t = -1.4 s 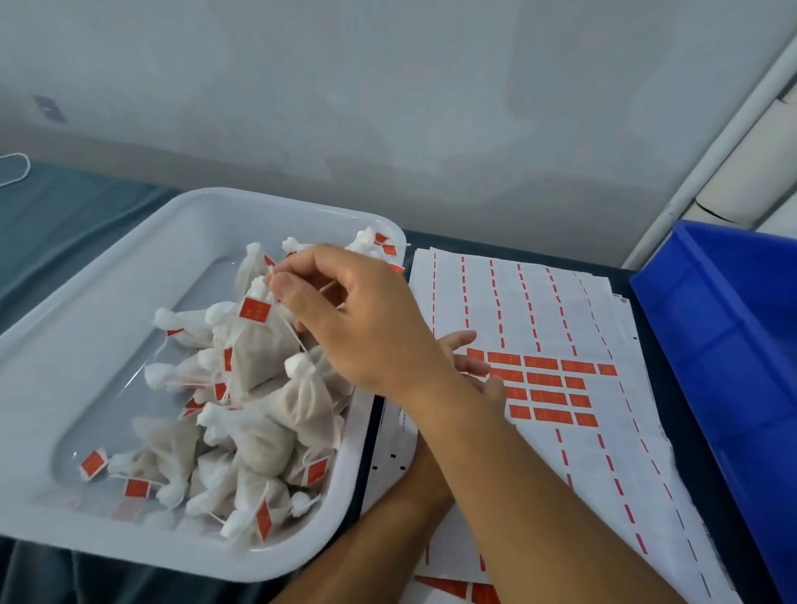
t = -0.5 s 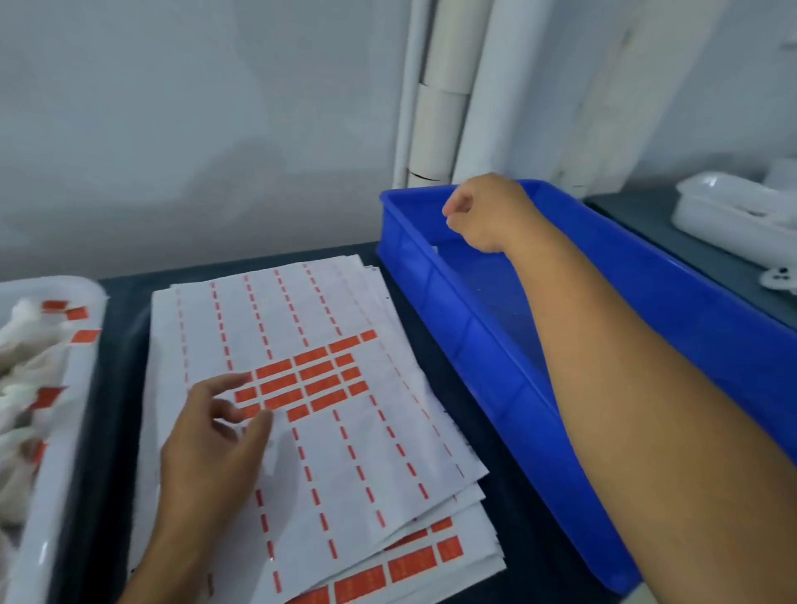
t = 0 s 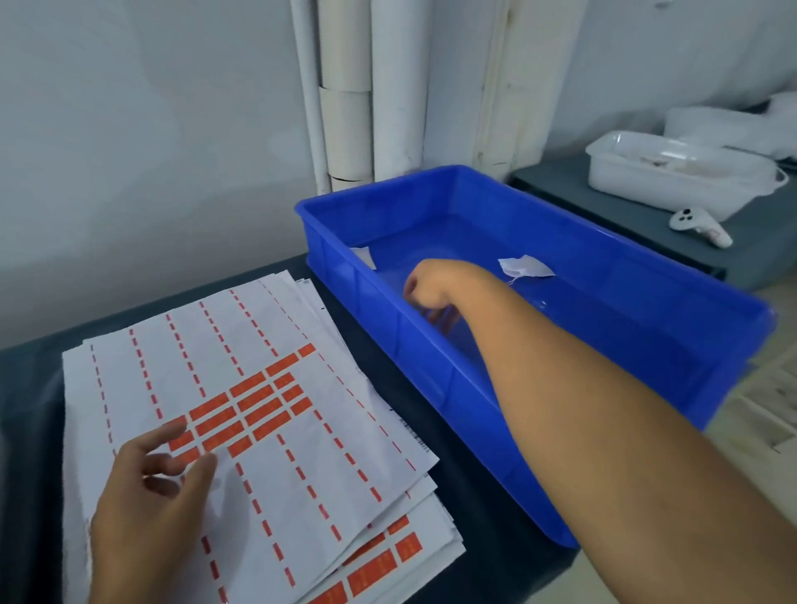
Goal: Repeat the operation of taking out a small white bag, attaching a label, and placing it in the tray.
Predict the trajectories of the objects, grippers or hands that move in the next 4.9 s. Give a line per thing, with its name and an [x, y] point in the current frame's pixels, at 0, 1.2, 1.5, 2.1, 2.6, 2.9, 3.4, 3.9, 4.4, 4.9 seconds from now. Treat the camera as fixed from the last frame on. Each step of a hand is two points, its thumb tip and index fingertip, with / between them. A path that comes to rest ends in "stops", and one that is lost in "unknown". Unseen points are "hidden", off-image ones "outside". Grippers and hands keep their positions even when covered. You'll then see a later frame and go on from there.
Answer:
small white drawstring bag: hidden [414, 271] [265, 285] [157, 443] [160, 454] [163, 451] [186, 456] [202, 443] [175, 421] [125, 441]
left hand: [224, 445]/[186, 425] [215, 441]/[185, 424] [183, 424]/[164, 409] [161, 441]/[109, 415] [204, 435]/[128, 398] [211, 441]/[156, 408] [212, 446]/[209, 434] [188, 433]/[193, 427] [159, 429]/[216, 428] [139, 455]/[174, 428]
right hand: [412, 310]/[415, 318] [410, 235]/[409, 239] [226, 245]/[216, 233] [168, 407]/[165, 411] [182, 409]/[187, 432] [192, 396]/[191, 416] [223, 361]/[213, 378] [224, 359]/[205, 382] [156, 454]/[151, 471] [176, 454]/[163, 467]

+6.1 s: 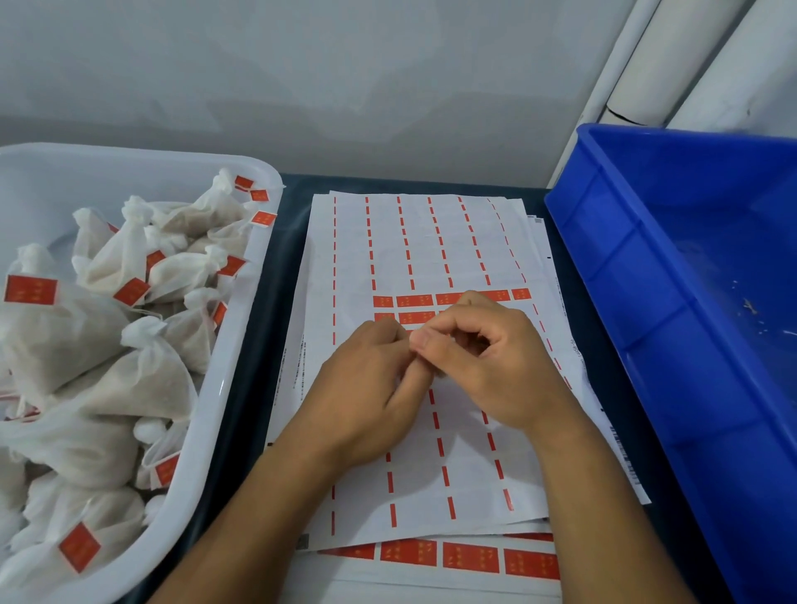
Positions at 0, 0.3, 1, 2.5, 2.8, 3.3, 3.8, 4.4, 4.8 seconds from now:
small white drawstring bag: [413, 352] [425, 367] [398, 361] [435, 341] [439, 355] [438, 354] [439, 353] [423, 344] [434, 320]
left hand: [426, 345]/[435, 375] [409, 341]/[415, 384] [386, 324]/[412, 362] [416, 315]/[413, 313] [413, 322]/[411, 326] [417, 328]/[405, 310] [419, 330]/[414, 323] [385, 332]/[394, 346] [386, 337]/[389, 344]
right hand: [417, 331]/[412, 340] [418, 331]/[405, 320] [412, 357]/[402, 344] [425, 306]/[417, 311] [427, 314]/[408, 323] [423, 311]/[405, 322] [423, 307]/[410, 321] [405, 325]/[409, 324] [416, 317]/[425, 317]

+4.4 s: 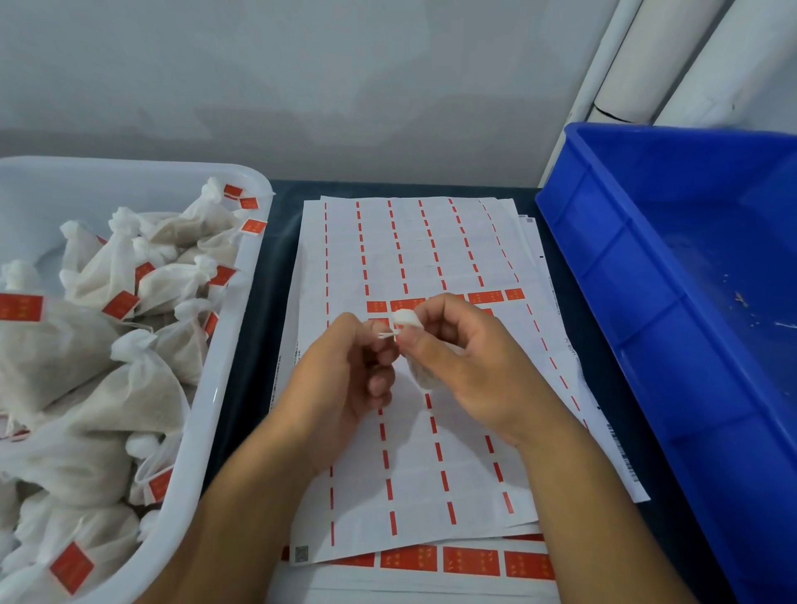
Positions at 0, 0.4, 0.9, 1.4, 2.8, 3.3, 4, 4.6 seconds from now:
small white drawstring bag: [417, 349] [426, 324] [441, 334] [443, 335] [464, 320] [475, 317] [479, 312] [481, 313]
white sheet of red labels: [430, 342] [430, 342] [430, 342] [430, 342] [430, 342] [442, 341] [444, 335] [430, 326]
left hand: [378, 338]/[388, 351] [379, 343]/[382, 350] [382, 340]/[371, 350] [367, 338]/[363, 349] [358, 329]/[319, 276] [395, 347]/[363, 300] [414, 342]/[382, 310] [388, 339]/[368, 321]
right hand: [398, 330]/[403, 329] [409, 322]/[418, 321] [408, 328]/[397, 298] [407, 334]/[409, 306] [451, 305]/[463, 294] [464, 301]/[473, 296] [466, 301]/[478, 297] [447, 320]/[462, 305]

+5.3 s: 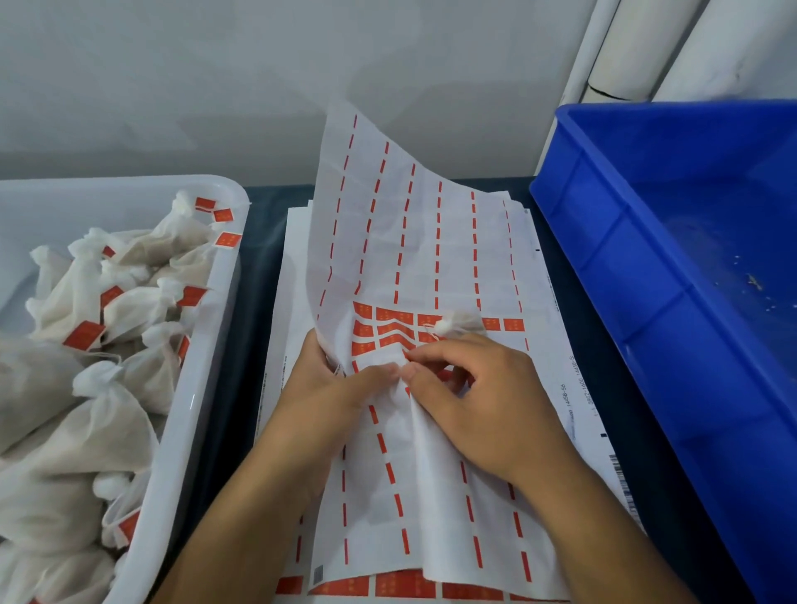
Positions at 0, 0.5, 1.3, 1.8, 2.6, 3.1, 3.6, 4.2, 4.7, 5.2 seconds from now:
small white drawstring bag: [458, 325] [458, 325] [458, 325] [458, 325] [470, 348] [447, 381] [415, 427] [413, 430] [417, 429] [397, 395]
white sheet of red labels: [417, 342] [429, 337] [422, 348] [415, 361] [408, 364] stops
red sticker label: hidden hidden [427, 345] [476, 301] [502, 279] [488, 291] [412, 355] [411, 354] [407, 359] [417, 337]
left hand: [401, 357]/[366, 325] [412, 362]/[376, 319] [405, 362]/[354, 315] [382, 383]/[279, 285] [452, 313]/[438, 307] [436, 312]/[440, 289] [424, 380]/[430, 324] [413, 357]/[435, 332] [423, 362]/[409, 298] [425, 361]/[404, 301]
right hand: [405, 362]/[405, 346] [413, 362]/[411, 368] [438, 338]/[438, 354] [492, 297]/[475, 312] [500, 298]/[509, 290] [495, 294]/[486, 286] [427, 360]/[447, 342] [424, 359]/[452, 351] [424, 355]/[420, 340] [433, 335]/[438, 327]

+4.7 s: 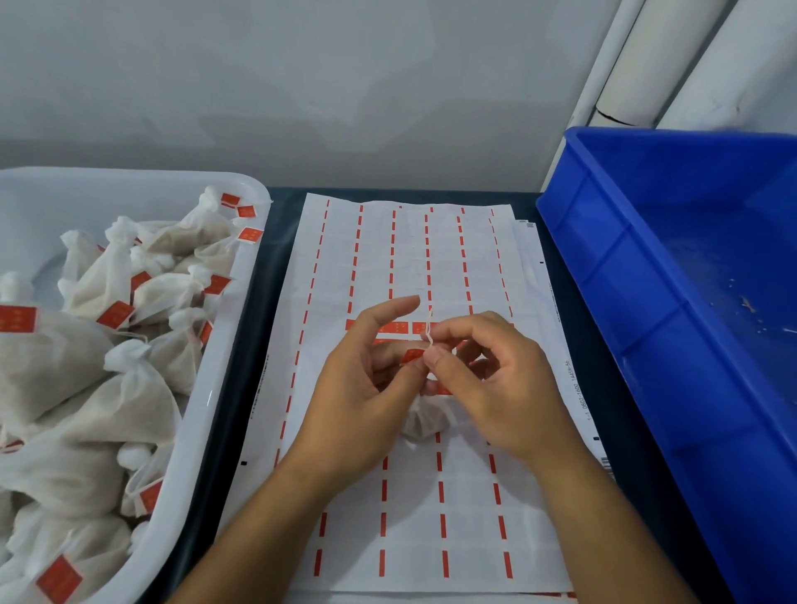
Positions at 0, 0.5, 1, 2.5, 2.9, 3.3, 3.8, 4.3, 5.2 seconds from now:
small white drawstring bag: [426, 416] [408, 385] [391, 373] [243, 257] [135, 215] [176, 237] stops
red sticker label: [415, 356] [425, 336] [431, 334] hidden hidden [231, 246] stops
left hand: [430, 358]/[420, 298] [432, 358]/[416, 300] [432, 348]/[427, 330] [414, 348]/[383, 312] unknown
right hand: [432, 352]/[428, 338] [441, 334]/[446, 326] [444, 328]/[459, 326] [288, 161]/[283, 180] [119, 115]/[122, 138] [214, 153]/[214, 144] [642, 109]/[620, 105] [623, 233]/[625, 215] [616, 218]/[610, 222]

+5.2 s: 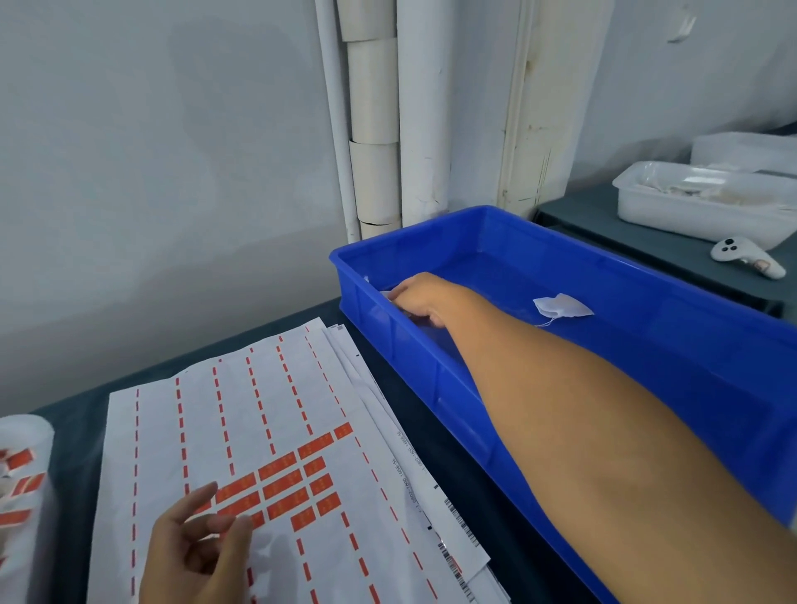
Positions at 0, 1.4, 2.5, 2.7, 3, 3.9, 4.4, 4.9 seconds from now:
white drawstring bag: [390, 296] [208, 512] [236, 537] [236, 539] [199, 535] [219, 539] [218, 533] [224, 534]
left hand: [271, 516]/[238, 488] [215, 500]/[216, 489] [283, 522]/[257, 503] [279, 527]/[260, 509] [220, 514]/[245, 504] [255, 522]/[249, 515] [263, 523]/[233, 498] [246, 518]/[256, 494]
right hand: [386, 307]/[387, 308] [210, 452]/[201, 430] [283, 411]/[280, 395] [304, 386]/[308, 369] [260, 430]/[260, 400] [256, 461]/[254, 489] [256, 448]/[243, 475] [255, 437]/[246, 464]

